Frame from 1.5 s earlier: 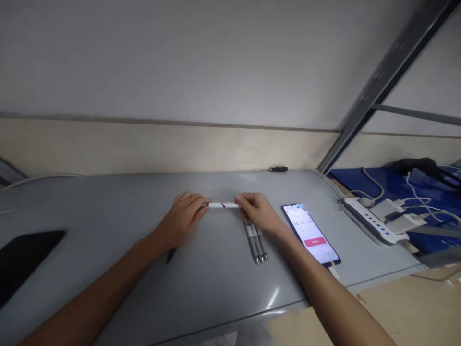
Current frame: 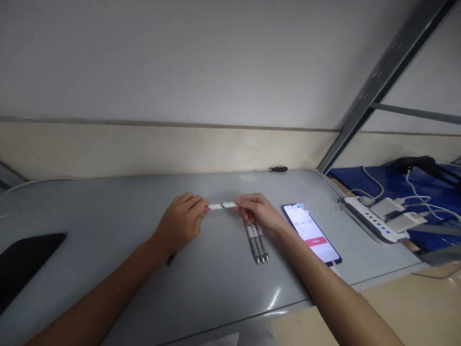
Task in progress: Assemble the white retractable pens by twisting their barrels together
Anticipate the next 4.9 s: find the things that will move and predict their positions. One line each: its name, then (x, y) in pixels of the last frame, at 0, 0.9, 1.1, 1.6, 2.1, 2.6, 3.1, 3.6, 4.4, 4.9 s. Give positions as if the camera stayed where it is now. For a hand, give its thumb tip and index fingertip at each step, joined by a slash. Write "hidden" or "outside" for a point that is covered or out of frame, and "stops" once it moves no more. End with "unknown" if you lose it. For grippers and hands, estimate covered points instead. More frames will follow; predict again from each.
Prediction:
white retractable pen: (221, 206) (262, 201) (258, 203) (240, 215) (239, 232) (244, 233) (239, 234) stops
black pen: (171, 259) (171, 259) (171, 259) (179, 240) (179, 239) (180, 240) (182, 240) (203, 238) (214, 206) (217, 205)
left hand: (207, 209)/(208, 215) (196, 205)/(195, 203) (192, 208)/(191, 207) (193, 212)/(192, 209) (193, 212)/(194, 210) (194, 212)/(194, 211) (194, 212)/(194, 210) (214, 212)/(214, 209) (212, 209)/(214, 208) (203, 206)/(206, 209)
right hand: (234, 200)/(237, 211) (259, 179)/(260, 177) (257, 180)/(259, 179) (237, 193)/(235, 190) (235, 209)/(235, 204) (238, 211)/(239, 201) (240, 214)/(228, 205) (237, 213)/(225, 206) (234, 196)/(238, 204) (230, 203)/(235, 219)

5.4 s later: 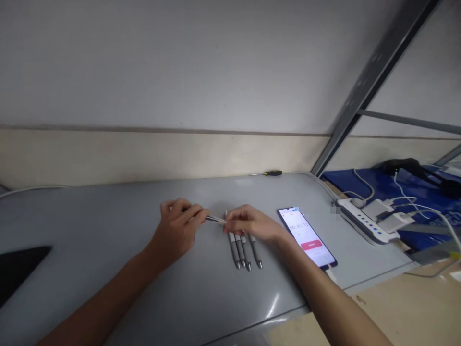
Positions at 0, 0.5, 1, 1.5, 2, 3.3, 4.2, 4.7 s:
black pen: (213, 218) (219, 230) (214, 217) (217, 217) (214, 216) (217, 215) (206, 208) (216, 211)
left hand: (198, 216)/(208, 217) (200, 229)/(214, 228) (208, 220)/(209, 227) (210, 219)/(213, 219) (207, 217)/(207, 224) (207, 217)/(209, 222) (201, 213)/(210, 208) (204, 215)/(212, 213)
right hand: (224, 228)/(226, 234) (218, 239)/(221, 242) (217, 220)/(217, 223) (221, 219)/(220, 215) (223, 216)/(221, 218) (228, 216)/(225, 214) (241, 201)/(242, 198) (234, 211)/(231, 210)

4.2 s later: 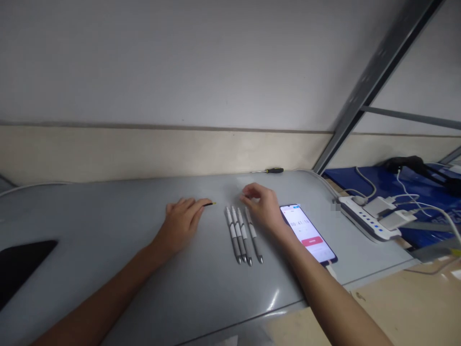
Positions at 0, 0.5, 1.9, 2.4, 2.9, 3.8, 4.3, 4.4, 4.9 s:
black pen: (207, 205) (217, 208) (218, 209) (218, 210) (218, 211) (221, 206) (257, 197) stops
left hand: (202, 209)/(211, 205) (205, 212)/(214, 209) (209, 213)/(212, 214) (210, 213)/(213, 215) (210, 214)/(212, 217) (208, 212)/(211, 208) (217, 225)/(220, 219) stops
right hand: (242, 198)/(243, 195) (235, 207)/(232, 206) (227, 212)/(230, 214) (227, 213)/(230, 211) (227, 211)/(229, 219) (226, 207)/(229, 210) (256, 184)/(256, 172) stops

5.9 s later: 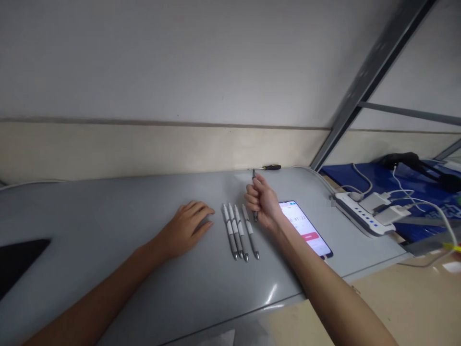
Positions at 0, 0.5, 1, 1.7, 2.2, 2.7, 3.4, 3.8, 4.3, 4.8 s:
white retractable pen: (236, 230) (236, 230) (236, 230) (236, 230) (236, 230) (238, 234) (241, 239) hidden hidden hidden
white retractable pen: (241, 232) (241, 232) (241, 232) (241, 232) (241, 232) (243, 238) (246, 241) hidden hidden hidden
white retractable pen: (250, 231) (250, 231) (246, 231) (245, 233) (247, 237) (249, 241) (250, 244) hidden hidden hidden
black pen: (255, 196) (256, 204) (251, 227) (250, 232) (252, 237) (253, 241) (252, 246) hidden hidden hidden
bundle of pens: hidden hidden hidden hidden hidden hidden hidden (244, 233) (246, 223) (244, 221)
left hand: (211, 222)/(215, 218) (211, 223)/(215, 219) (217, 233)/(228, 221) (221, 245)/(234, 227) (223, 246)/(236, 228) (223, 248)/(237, 228) (224, 252)/(235, 231) (225, 246)/(234, 234) (222, 235)/(229, 228) (221, 234)/(228, 223)
right hand: (252, 178)/(254, 176) (247, 186)/(246, 191) (248, 204)/(247, 201) (233, 209)/(241, 208) (229, 216)/(239, 217) (226, 216)/(238, 217) (229, 219)/(235, 215) (232, 224)/(230, 205) (234, 213)/(232, 191) (224, 208)/(235, 184)

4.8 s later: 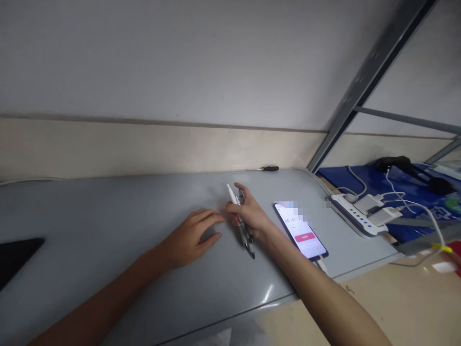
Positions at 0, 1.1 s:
right hand: (222, 208)/(234, 185) (222, 200)/(232, 198)

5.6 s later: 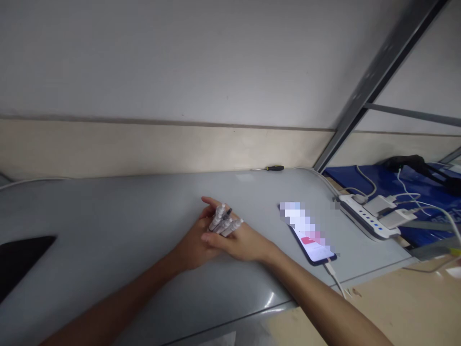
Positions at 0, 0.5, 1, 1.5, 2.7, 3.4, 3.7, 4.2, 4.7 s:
left hand: (229, 233)/(235, 223) (233, 243)/(235, 238) (225, 244)/(239, 226) (226, 239)/(238, 228) (228, 234)/(234, 221) (229, 238)/(234, 220) (225, 241)/(234, 228) (227, 241)/(232, 240) (222, 240)/(226, 238)
right hand: (200, 244)/(196, 208) (204, 265)/(198, 221) (205, 259)/(196, 228) (207, 263)/(200, 221) (203, 243)/(201, 224) (209, 242)/(202, 224) (205, 249)/(208, 231) (203, 255)/(211, 233) (206, 238)/(213, 229)

